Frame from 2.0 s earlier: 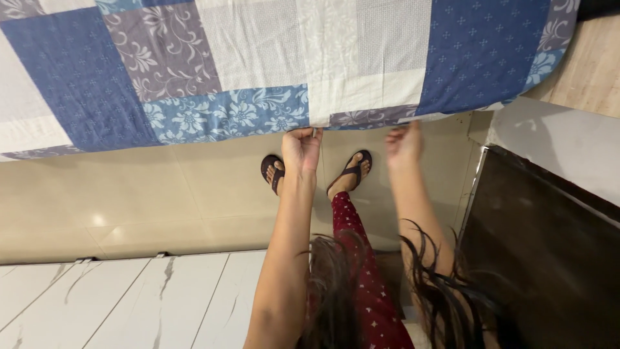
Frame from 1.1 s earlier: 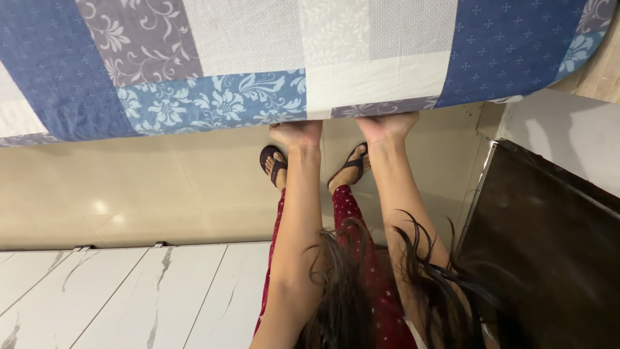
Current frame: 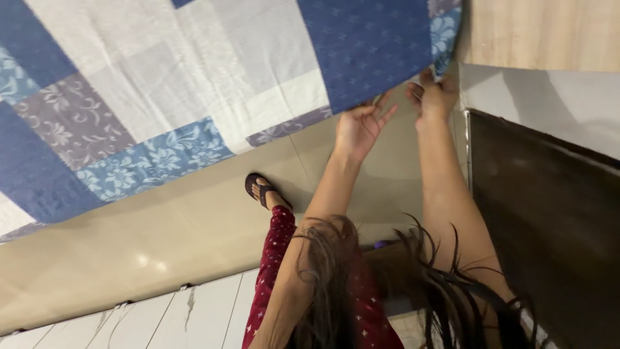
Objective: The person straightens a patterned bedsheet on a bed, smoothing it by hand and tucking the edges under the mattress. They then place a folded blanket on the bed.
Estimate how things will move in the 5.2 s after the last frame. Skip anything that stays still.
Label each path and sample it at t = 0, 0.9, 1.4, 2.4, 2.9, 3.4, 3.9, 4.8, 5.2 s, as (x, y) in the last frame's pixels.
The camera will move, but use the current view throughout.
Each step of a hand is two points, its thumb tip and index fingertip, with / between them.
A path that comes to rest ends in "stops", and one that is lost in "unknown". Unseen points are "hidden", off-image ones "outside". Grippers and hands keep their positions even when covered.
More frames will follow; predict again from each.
blue patchwork bedsheet: (203, 87) (223, 68) (213, 67) (51, 95) outside hidden hidden hidden hidden
left hand: (371, 106)/(374, 84) (386, 86)/(380, 81) (387, 81)/(395, 71) (172, 149)/(140, 121) (144, 199)/(111, 165) (150, 205)/(148, 183) (90, 138)/(88, 112) unknown
right hand: (425, 70)/(429, 76) (446, 47)/(429, 26) (453, 41)/(448, 28) (340, 52)/(398, 19) (192, 149)/(183, 104) (213, 152)/(195, 104) outside unknown

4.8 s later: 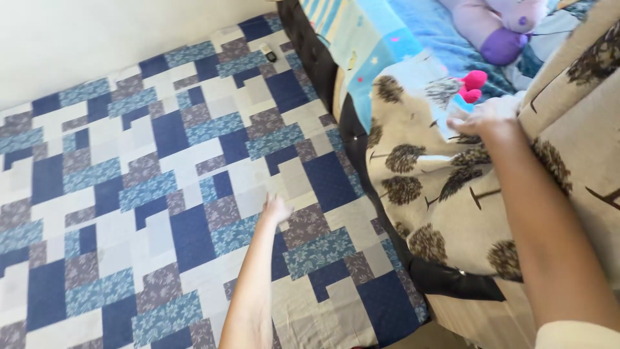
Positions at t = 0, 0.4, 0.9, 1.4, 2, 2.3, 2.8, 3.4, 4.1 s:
light blue striped fleece blanket: (363, 44) (382, 47) (380, 34) (373, 39) (328, 100) (267, 180) (274, 255) (330, 173) hidden
beige tree-print curtain: (513, 179) (574, 158) (596, 144) (565, 144) (504, 143) (471, 157) (423, 181) (423, 181) hidden
left hand: (296, 205)/(281, 193) (409, 100)/(386, 98) (421, 86)/(406, 91) (373, 97)/(361, 98) (199, 184)/(194, 191) (155, 225)/(157, 230) (301, 306)/(308, 298) (246, 315)/(240, 316) (228, 307)/(213, 272)
right hand: (443, 124)/(475, 109) (443, 147)/(470, 116) (440, 135)/(469, 83) (439, 122)/(457, 71) (378, 139)/(376, 128) (321, 205)/(322, 188) (279, 229)/(278, 223) (341, 198)/(355, 170) unknown

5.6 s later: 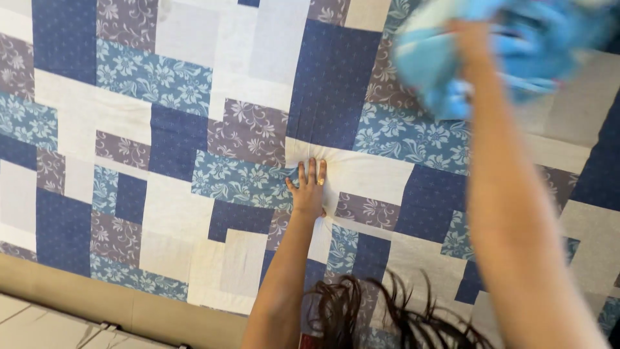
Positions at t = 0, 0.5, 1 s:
light blue striped fleece blanket: (504, 53) (249, 153) (478, 132)
left hand: (323, 215)/(322, 161) (327, 206)/(322, 172) (272, 283)/(255, 265)
right hand: (497, 16)/outside (304, 181)/(299, 165) (528, 219)/(573, 210)

